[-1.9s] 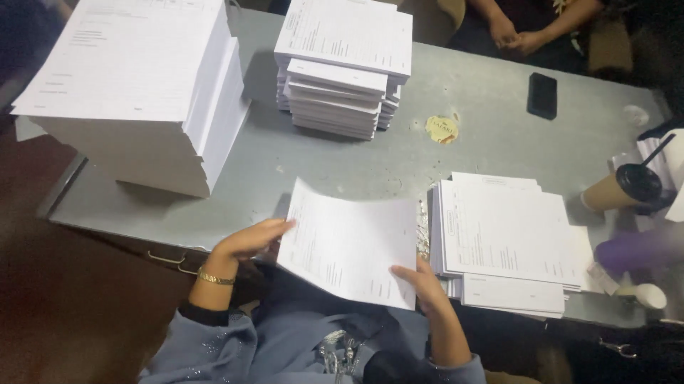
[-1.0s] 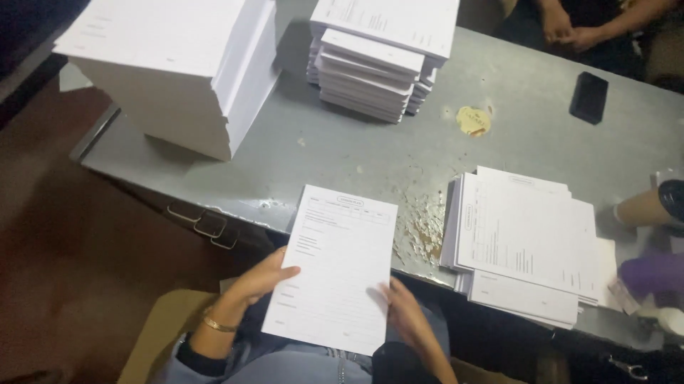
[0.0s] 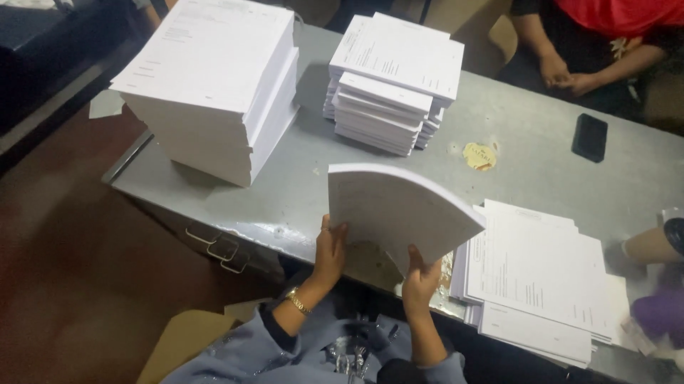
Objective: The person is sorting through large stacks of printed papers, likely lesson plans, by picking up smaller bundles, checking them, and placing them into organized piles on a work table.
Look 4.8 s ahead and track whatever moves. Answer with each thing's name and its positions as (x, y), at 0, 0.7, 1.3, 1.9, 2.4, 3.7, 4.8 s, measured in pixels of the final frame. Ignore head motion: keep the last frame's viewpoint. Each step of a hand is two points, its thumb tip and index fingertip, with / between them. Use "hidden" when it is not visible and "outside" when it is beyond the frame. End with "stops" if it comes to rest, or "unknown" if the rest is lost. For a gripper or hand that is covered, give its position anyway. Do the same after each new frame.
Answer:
bundle of printed white forms: (398, 213) (402, 206) (417, 93) (405, 51) (391, 79) stops
bundle of printed white forms: (537, 272) (537, 272) (537, 272) (537, 272) (537, 272) (497, 277) (512, 273)
left hand: (345, 226)/(348, 221) (343, 230)/(341, 219) (365, 112)/(354, 95) (367, 57)/(352, 60) unknown
right hand: (413, 249)/(424, 239) (416, 257)/(430, 242) (441, 133)/(456, 129) (422, 74)/(436, 81) (432, 145)/(456, 117) (443, 276)/(450, 279) (490, 304)/(492, 286)

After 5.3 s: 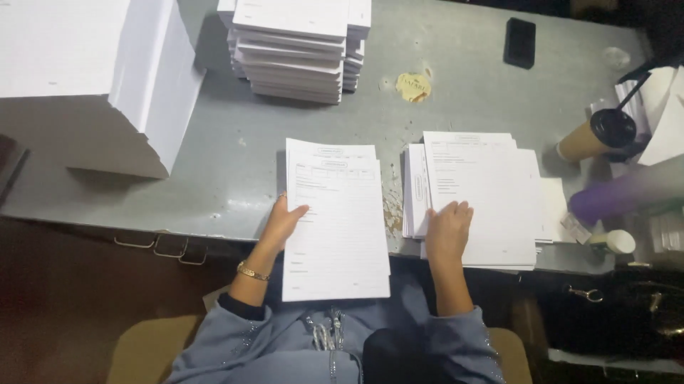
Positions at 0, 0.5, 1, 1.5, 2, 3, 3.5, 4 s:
bundle of printed white forms: (335, 222) (352, 221) (343, 217) (340, 215) (341, 217) (347, 216) (326, 222) (326, 238)
left hand: (316, 202)/(300, 187) (309, 184)/(321, 193) (309, 192)/(286, 175) (305, 186)/(307, 186) (307, 193)/(315, 186) (302, 197)/(313, 187) (287, 225)/(258, 207) (176, 273)/(234, 246)
right hand: (430, 210)/(453, 200) (343, 239)/(343, 227) (473, 235)/(473, 216) (361, 202)/(365, 197) (415, 213)/(416, 211) (394, 213)/(393, 203) (380, 287)/(372, 305) (376, 273)/(380, 265)

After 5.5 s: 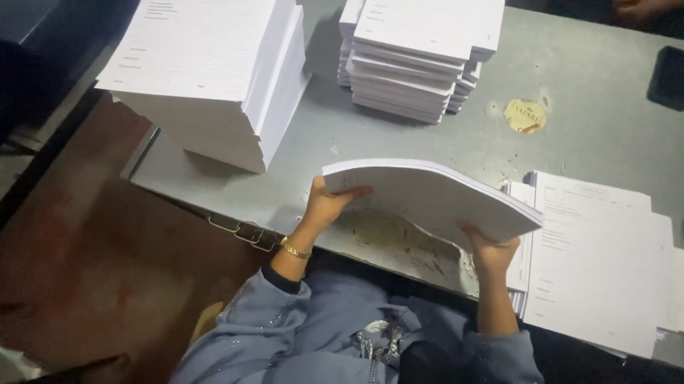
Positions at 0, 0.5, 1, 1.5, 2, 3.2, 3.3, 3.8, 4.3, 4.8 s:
bundle of printed white forms: (430, 198) (426, 204) (419, 207) (414, 203) (413, 218) (401, 222) (403, 220) (379, 240) (418, 211) (439, 201)
left hand: (371, 190)/(359, 175) (366, 192)/(354, 191) (365, 199)/(348, 185) (362, 199)/(347, 180) (355, 216)/(346, 185) (319, 185)/(355, 208) (303, 196)/(345, 209) (348, 261)/(341, 243) (357, 241)/(349, 215) (365, 218)/(373, 211)
right hand: (455, 223)/(492, 203) (458, 220)/(475, 214) (455, 228)/(485, 202) (452, 231)/(472, 207) (448, 240)/(462, 203) (443, 238)/(460, 234) (442, 238)/(458, 236) (465, 285)/(426, 274) (444, 255)/(450, 247) (450, 236)/(473, 215)

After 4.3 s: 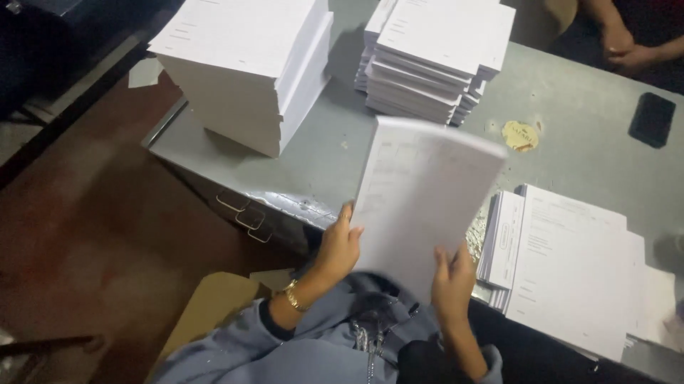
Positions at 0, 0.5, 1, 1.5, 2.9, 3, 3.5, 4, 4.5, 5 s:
bundle of printed white forms: (419, 208) (439, 201) (442, 195) (387, 237) (423, 231) (428, 222) (425, 214) (465, 113) outside (447, 8)
left hand: (359, 229)/(354, 205) (371, 207)/(378, 201) (370, 203)/(372, 195) (346, 241)/(351, 235) (352, 228)/(348, 223) (352, 217)/(351, 206) (347, 203)/(354, 190) (380, 106)/(375, 102) outside (392, 5)/(384, 8)
right hand: (438, 251)/(444, 245) (445, 237)/(468, 220) (444, 234)/(460, 218) (415, 260)/(415, 247) (474, 282)/(483, 263) (475, 273)/(487, 257) (468, 267)/(476, 251) (541, 172)/(537, 166) (501, 40)/(505, 27) (498, 44)/(512, 39)

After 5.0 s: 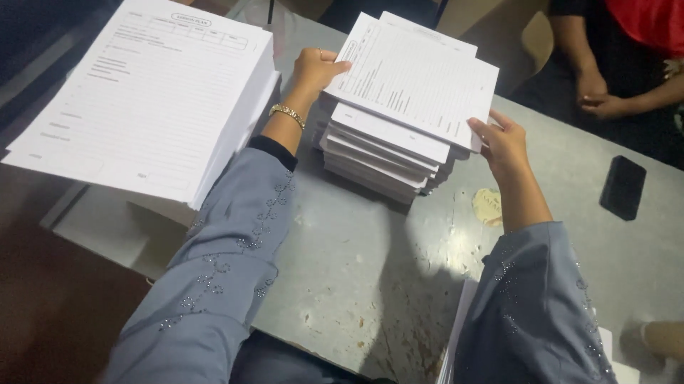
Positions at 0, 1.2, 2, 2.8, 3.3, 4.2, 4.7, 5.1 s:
bundle of printed white forms: (413, 83) (408, 170) stops
bundle of printed white forms: hidden outside (381, 349) (386, 346) (382, 346) (389, 346) (389, 349) (380, 334)
left hand: (350, 67)/(341, 69) (384, 322)/(395, 320) (347, 311)/(332, 268) (354, 307)/(347, 298) (351, 305)/(348, 292) (349, 307)/(345, 290) (343, 316)/(339, 281) (347, 305)/(340, 293)
right hand: (471, 123)/(487, 113) outside outside (382, 343)/(381, 328) (470, 372)/(498, 382) (357, 372)/(358, 336) (346, 375)/(365, 335) outside/(453, 374)

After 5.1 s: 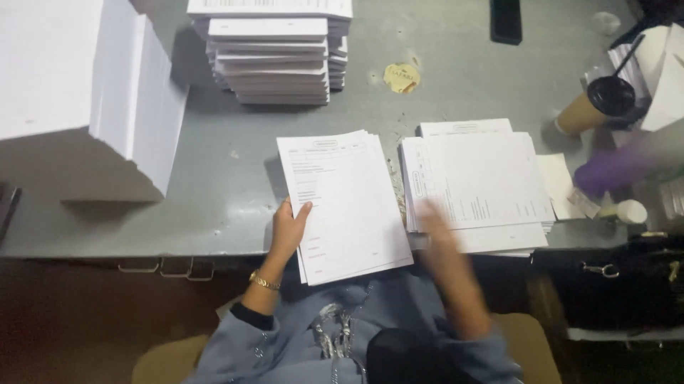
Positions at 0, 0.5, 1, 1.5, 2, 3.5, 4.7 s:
bundle of printed white forms: (344, 207) (344, 210) (341, 216) (347, 216) (353, 216) (323, 220) (344, 208)
left hand: (311, 199)/(303, 196) (313, 205)/(291, 176) (304, 196)/(300, 215) (314, 202)/(295, 182) (315, 202)/(299, 183) (254, 246)/(247, 236) (273, 224)/(261, 206)
right hand: (425, 238)/(415, 214) (488, 234)/(478, 222) (325, 222)/(329, 209) (455, 214)/(461, 201) (328, 268)/(311, 239) (360, 252)/(374, 236) (381, 225)/(396, 197)

